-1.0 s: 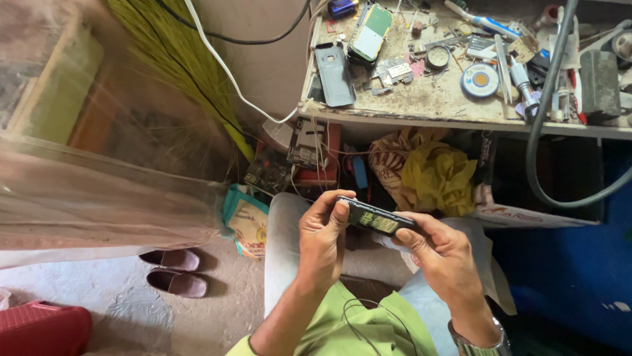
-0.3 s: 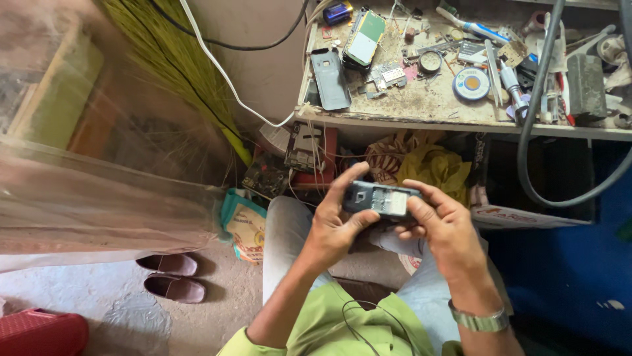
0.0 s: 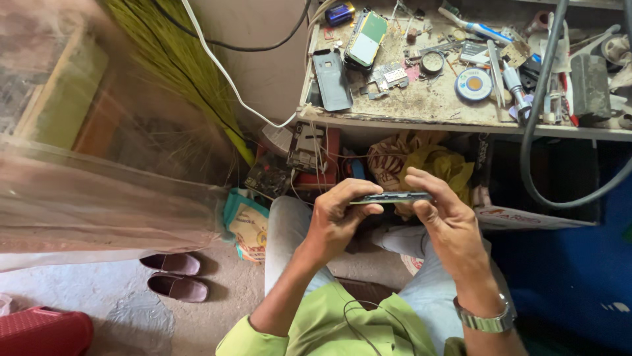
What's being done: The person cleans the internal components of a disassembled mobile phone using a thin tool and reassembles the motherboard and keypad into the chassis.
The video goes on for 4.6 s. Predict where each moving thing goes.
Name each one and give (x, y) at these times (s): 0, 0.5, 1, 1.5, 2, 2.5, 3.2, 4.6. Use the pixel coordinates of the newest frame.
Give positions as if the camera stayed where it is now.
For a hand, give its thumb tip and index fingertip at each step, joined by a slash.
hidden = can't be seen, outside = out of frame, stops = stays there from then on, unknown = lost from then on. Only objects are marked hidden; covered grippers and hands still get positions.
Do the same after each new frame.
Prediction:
black mobile phone chassis: (390, 199) (390, 207) (392, 208) (401, 212) (389, 209) (389, 214) (412, 219) (417, 117)
left hand: (382, 210)/(378, 190) (387, 214)/(388, 199) (366, 212)/(371, 194) (370, 231)/(376, 209) (363, 223)/(358, 192) (358, 217)/(360, 202) (394, 228)/(409, 209) (420, 138)/(398, 104)
right hand: (419, 201)/(409, 183) (411, 210)/(411, 197) (409, 215)/(407, 200) (415, 223)/(412, 180) (413, 217)/(411, 185) (415, 220)/(408, 202) (427, 211)/(426, 180) (446, 232)/(442, 211)

